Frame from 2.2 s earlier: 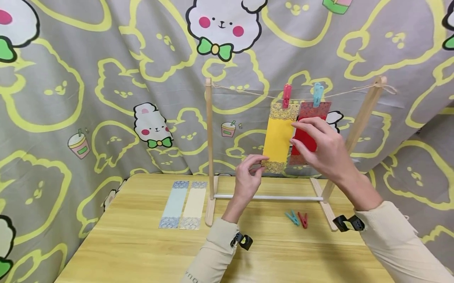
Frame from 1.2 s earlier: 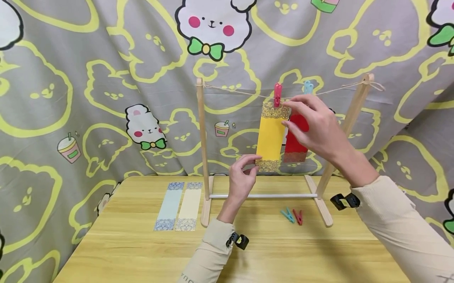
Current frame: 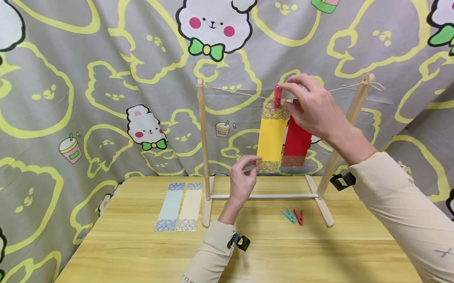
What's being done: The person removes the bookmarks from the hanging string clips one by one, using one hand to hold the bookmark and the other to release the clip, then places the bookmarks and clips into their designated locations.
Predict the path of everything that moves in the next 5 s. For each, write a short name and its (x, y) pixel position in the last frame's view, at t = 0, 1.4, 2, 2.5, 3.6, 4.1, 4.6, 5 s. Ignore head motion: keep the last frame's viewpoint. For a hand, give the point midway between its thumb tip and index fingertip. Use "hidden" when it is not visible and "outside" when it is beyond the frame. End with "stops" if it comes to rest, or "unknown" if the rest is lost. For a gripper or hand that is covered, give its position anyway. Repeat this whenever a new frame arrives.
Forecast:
yellow bookmark with patterned ends: (272, 138) (271, 139) (270, 139) (269, 140) (256, 143) (252, 145) (248, 144) (247, 143)
red clothespin: (277, 96) (277, 98) (278, 99) (280, 96) (288, 79) (290, 80) (293, 87) (298, 97)
left hand: (260, 164) (259, 164) (258, 163) (258, 164) (246, 168) (242, 170) (239, 170) (237, 170)
right hand: (284, 95) (278, 88) (279, 88) (281, 85) (293, 71) (295, 75) (300, 81) (309, 90)

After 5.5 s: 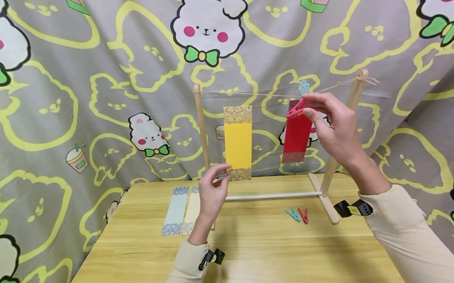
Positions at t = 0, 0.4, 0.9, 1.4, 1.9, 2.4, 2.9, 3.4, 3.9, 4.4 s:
yellow bookmark with patterned ends: (238, 145) (233, 147) (226, 148) (221, 151) (215, 153) (207, 155) (199, 156) (196, 157) (190, 156) (184, 157)
red clothespin: (297, 108) (301, 120) (302, 131) (303, 140) (304, 147) (307, 154) (304, 158) (306, 163) (305, 167) (308, 170)
left hand: (231, 172) (226, 174) (220, 176) (214, 178) (207, 180) (200, 183) (191, 183) (188, 184) (183, 184) (177, 183)
right hand: (307, 104) (312, 116) (312, 129) (314, 139) (315, 147) (317, 152) (314, 158) (316, 163) (315, 167) (320, 169)

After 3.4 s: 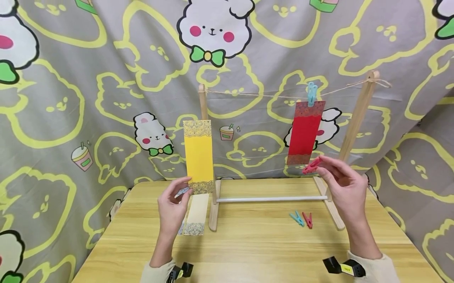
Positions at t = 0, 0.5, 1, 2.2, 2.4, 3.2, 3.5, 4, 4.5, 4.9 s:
yellow bookmark with patterned ends: (199, 158) (194, 157) (188, 158) (174, 159) (174, 161) (171, 163) (170, 165) (169, 165) (167, 167) (166, 169)
red clothespin: (313, 167) (311, 171) (314, 174) (311, 176) (310, 177) (307, 179) (306, 179) (305, 180) (302, 182) (301, 182)
left hand: (191, 185) (186, 185) (180, 184) (167, 184) (166, 186) (162, 188) (161, 188) (159, 189) (158, 190) (156, 192)
right hand: (323, 167) (322, 171) (326, 174) (321, 174) (320, 175) (316, 176) (316, 177) (313, 178) (310, 179) (309, 180)

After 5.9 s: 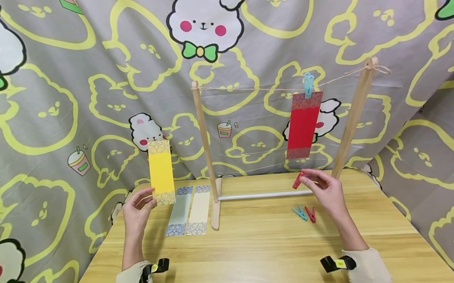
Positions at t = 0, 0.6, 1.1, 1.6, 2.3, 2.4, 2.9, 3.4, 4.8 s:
yellow bookmark with patterned ends: (161, 173) (160, 175) (160, 178) (159, 179) (161, 182) (161, 183) (161, 184) (161, 187) (158, 197)
red clothespin: (299, 181) (298, 182) (296, 184) (294, 186) (292, 189) (292, 190) (291, 193) (290, 195) (287, 207)
left hand: (153, 197) (151, 199) (150, 200) (149, 201) (151, 204) (151, 204) (150, 205) (150, 207) (146, 217)
right hand: (305, 176) (303, 177) (301, 179) (299, 181) (297, 184) (297, 184) (295, 186) (293, 189) (286, 199)

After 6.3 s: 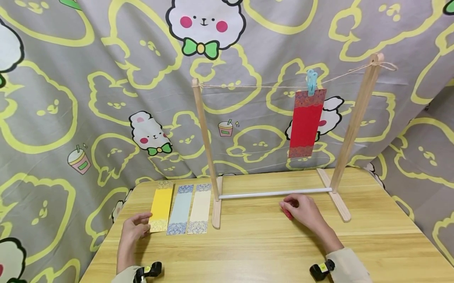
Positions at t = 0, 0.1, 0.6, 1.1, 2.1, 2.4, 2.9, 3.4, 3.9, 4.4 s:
left hand: (148, 224) (148, 224) (148, 225) (146, 226) (146, 226) (146, 225) (147, 224) (148, 219) (152, 215) (158, 211)
right hand: (283, 204) (283, 204) (282, 205) (280, 207) (279, 208) (279, 209) (280, 207) (285, 199) (289, 195) (291, 193)

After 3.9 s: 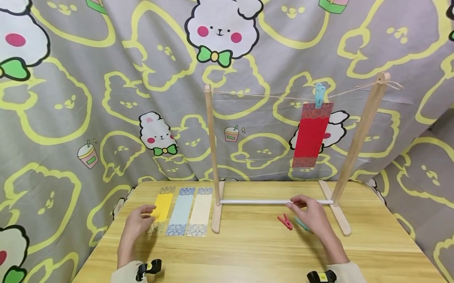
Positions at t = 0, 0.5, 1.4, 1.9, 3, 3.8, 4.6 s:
left hand: (154, 214) (160, 211) (171, 204) (174, 201) (196, 193) (210, 187) (226, 182)
right hand: (290, 203) (293, 201) (303, 197) (310, 196) (321, 189) (326, 179) (330, 172)

